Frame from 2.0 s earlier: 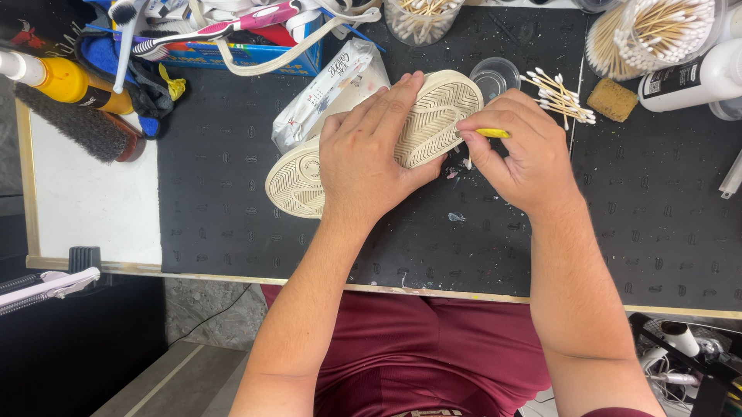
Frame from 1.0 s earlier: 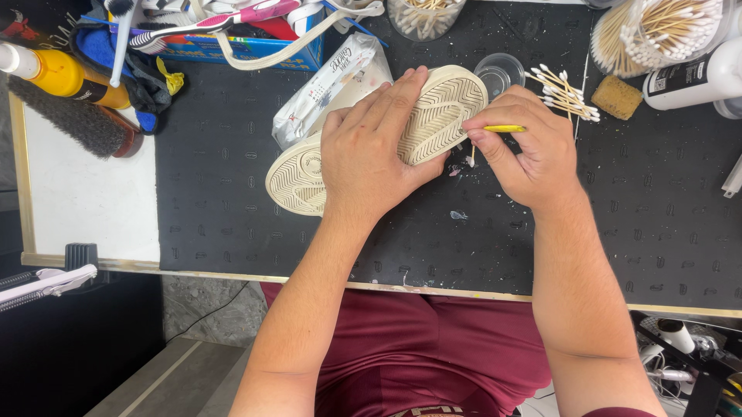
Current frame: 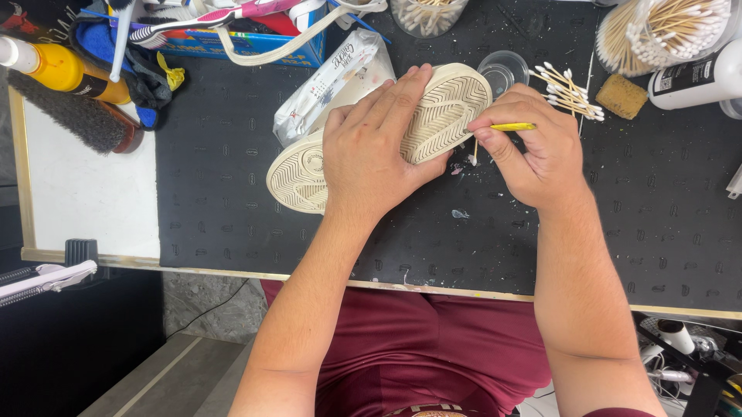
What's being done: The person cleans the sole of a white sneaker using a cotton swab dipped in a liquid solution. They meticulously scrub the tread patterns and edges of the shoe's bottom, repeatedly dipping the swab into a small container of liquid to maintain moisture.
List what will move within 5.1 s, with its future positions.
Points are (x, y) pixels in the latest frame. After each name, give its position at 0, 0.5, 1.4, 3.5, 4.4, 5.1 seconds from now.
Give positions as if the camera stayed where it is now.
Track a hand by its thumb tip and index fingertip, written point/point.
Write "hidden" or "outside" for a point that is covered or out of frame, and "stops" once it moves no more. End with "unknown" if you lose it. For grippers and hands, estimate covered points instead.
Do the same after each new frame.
yellow craft knife: (507, 127) (505, 125) (597, 142) hidden hidden (613, 173)
wooden cotton swab: hidden hidden hidden hidden (524, 78) (502, 129)
right hand: (471, 129)/(476, 121) (473, 127)/(480, 123) (592, 134)/(606, 118) (544, 2)/outside (508, 82)/(515, 78) (484, 132)/(491, 126)

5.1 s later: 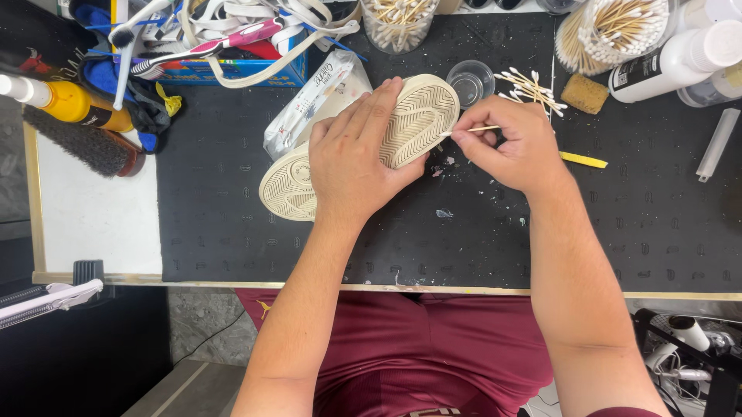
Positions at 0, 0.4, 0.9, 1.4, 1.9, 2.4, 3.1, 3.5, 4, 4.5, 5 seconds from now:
wooden cotton swab: (474, 130) (462, 131) (467, 126) (497, 97) (499, 108) (466, 142) stops
left hand: (422, 155)/(395, 78) (421, 158)/(394, 77) (420, 156)/(393, 76) (423, 154)/(387, 70) (423, 151)/(379, 64) stops
right hand: (459, 134)/(465, 128) (446, 140)/(452, 133) (451, 129)/(460, 127) (487, 95)/(490, 97) (487, 106)/(489, 99) (450, 132)/(458, 132) (451, 134)/(457, 137) stops

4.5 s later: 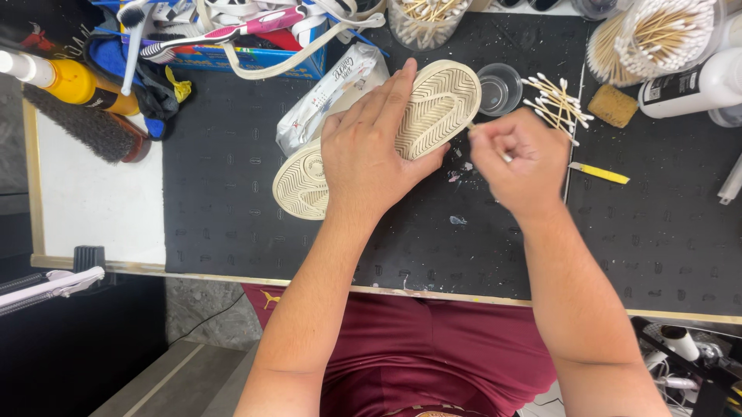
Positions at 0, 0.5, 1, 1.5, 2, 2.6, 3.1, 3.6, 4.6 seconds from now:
white sneaker: (377, 140) (378, 141) (379, 140) (377, 142) (374, 152) (367, 154) (370, 154) (362, 158) (365, 158)
wooden cotton swab: (490, 141) (491, 143) (532, 102) (528, 93) (570, 79) (533, 85) (517, 90) (518, 114) (481, 143)
left hand: (442, 152)/(408, 58) (428, 159)/(408, 60) (428, 158)/(409, 59) (428, 158)/(411, 62) (430, 169)/(422, 80) (423, 178)/(427, 91) (435, 185)/(429, 91) (445, 180)/(423, 88) (445, 179)/(426, 89)
right hand: (477, 134)/(486, 140) (474, 136)/(483, 143) (520, 98)/(526, 97) (522, 91)/(523, 94) (558, 70)/(572, 74) (534, 87)/(534, 83) (523, 97)/(515, 94) (514, 116)/(523, 107) (470, 145)/(473, 138)

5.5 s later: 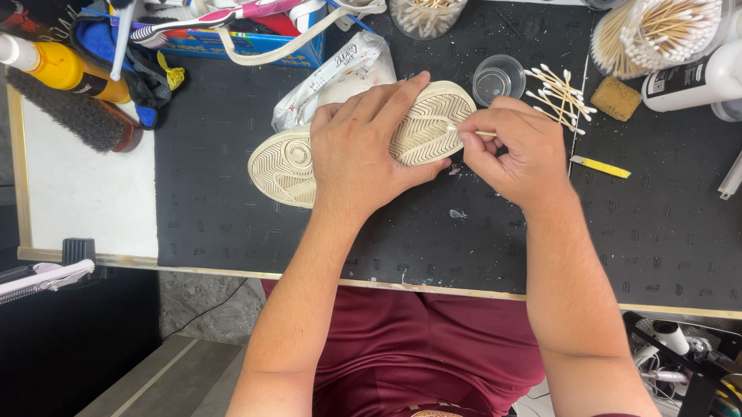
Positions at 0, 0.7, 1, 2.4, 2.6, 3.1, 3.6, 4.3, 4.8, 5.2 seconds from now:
white sneaker: (362, 144) (362, 145) (362, 145) (359, 144) (359, 145) (359, 145) (361, 146) (359, 146) (328, 132) (349, 127)
wooden cotton swab: (475, 132) (472, 147) (478, 144) (481, 132) (476, 144) (474, 147) (485, 139) (523, 87) (494, 122) (464, 129)
left hand: (445, 166)/(425, 72) (445, 166)/(423, 73) (444, 166)/(422, 72) (440, 166)/(420, 72) (438, 166)/(419, 75) (439, 165)/(420, 73) (440, 166)/(420, 73) (437, 170)/(420, 68) (396, 168)/(423, 71) (399, 175)/(443, 74)
right hand: (464, 133)/(467, 127) (465, 143)/(465, 133) (475, 139)/(475, 133) (465, 136)/(469, 127) (462, 142)/(467, 134) (461, 145)/(467, 140) (479, 136)/(483, 130) (513, 88)/(512, 85) (491, 122)/(486, 116) (462, 131)/(457, 127)

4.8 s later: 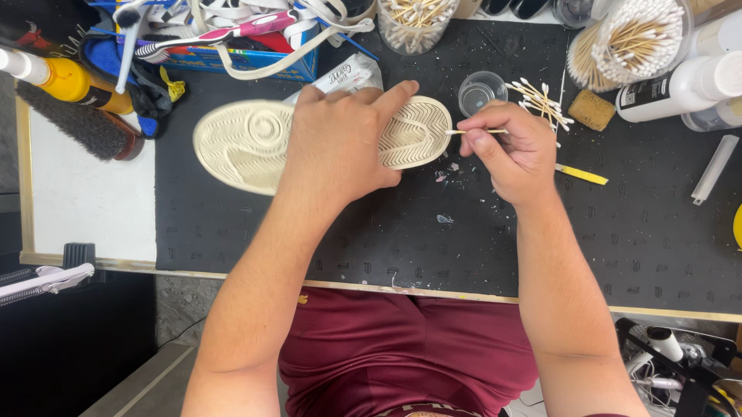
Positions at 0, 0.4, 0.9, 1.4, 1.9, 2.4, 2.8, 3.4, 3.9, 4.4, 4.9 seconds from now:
white sneaker: (322, 141) (342, 136) (338, 129) (314, 123) (290, 80) (290, 66) (301, 68) (302, 68) (302, 71) (304, 71) (305, 65)
wooden cotton swab: (477, 132) (448, 138) (445, 130) (449, 133) (502, 103) (508, 103) (500, 98) (435, 145) (433, 151) (432, 146) (433, 137)
left hand: (386, 175)/(410, 85) (389, 182)/(428, 88) (333, 186)/(330, 159) (364, 156)/(307, 133) (338, 120)/(306, 89) (342, 110)/(313, 84) (359, 114)/(307, 80) (367, 117)/(314, 83) (363, 117)/(311, 85) (362, 115)/(306, 83) (364, 114)/(303, 83)
right hand: (474, 132)/(469, 127) (446, 140)/(442, 136) (444, 134)/(440, 128) (445, 137)/(445, 131) (491, 102)/(493, 100) (498, 97)/(502, 96) (493, 93)/(497, 92) (426, 145)/(427, 138) (423, 146)/(424, 140) (421, 145)/(423, 139) (421, 140)/(422, 134)

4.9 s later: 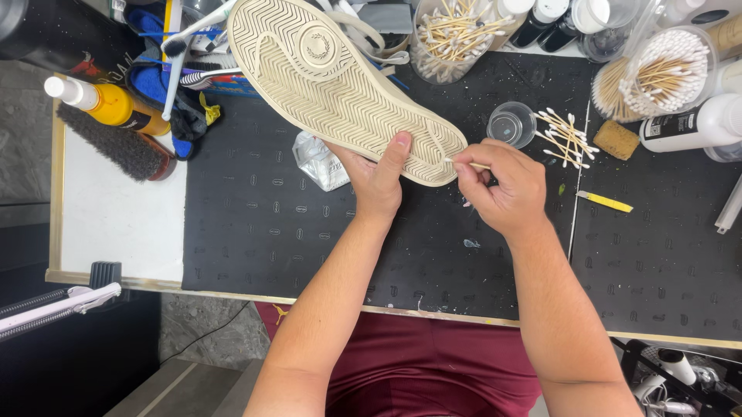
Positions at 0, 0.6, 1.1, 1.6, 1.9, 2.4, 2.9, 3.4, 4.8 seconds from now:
wooden cotton swab: (471, 163) (470, 170) (469, 170) (536, 126) (529, 129) (548, 140) (497, 160) (498, 159) (483, 171)
left hand: (401, 139)/(340, 107) (399, 139)/(339, 104) (398, 138)/(338, 105) (398, 134)/(336, 104) (386, 142)/(345, 100) (411, 140)/(365, 101) (423, 132)/(398, 106) (424, 129)/(390, 101) (422, 129)/(376, 99)
right hand: (458, 166)/(461, 161) (457, 167)/(460, 162) (457, 170)/(460, 165) (524, 126)/(528, 124) (518, 128)/(521, 127) (536, 136)/(538, 131) (486, 157)/(489, 146) (487, 152)/(490, 145) (477, 160)/(483, 157)

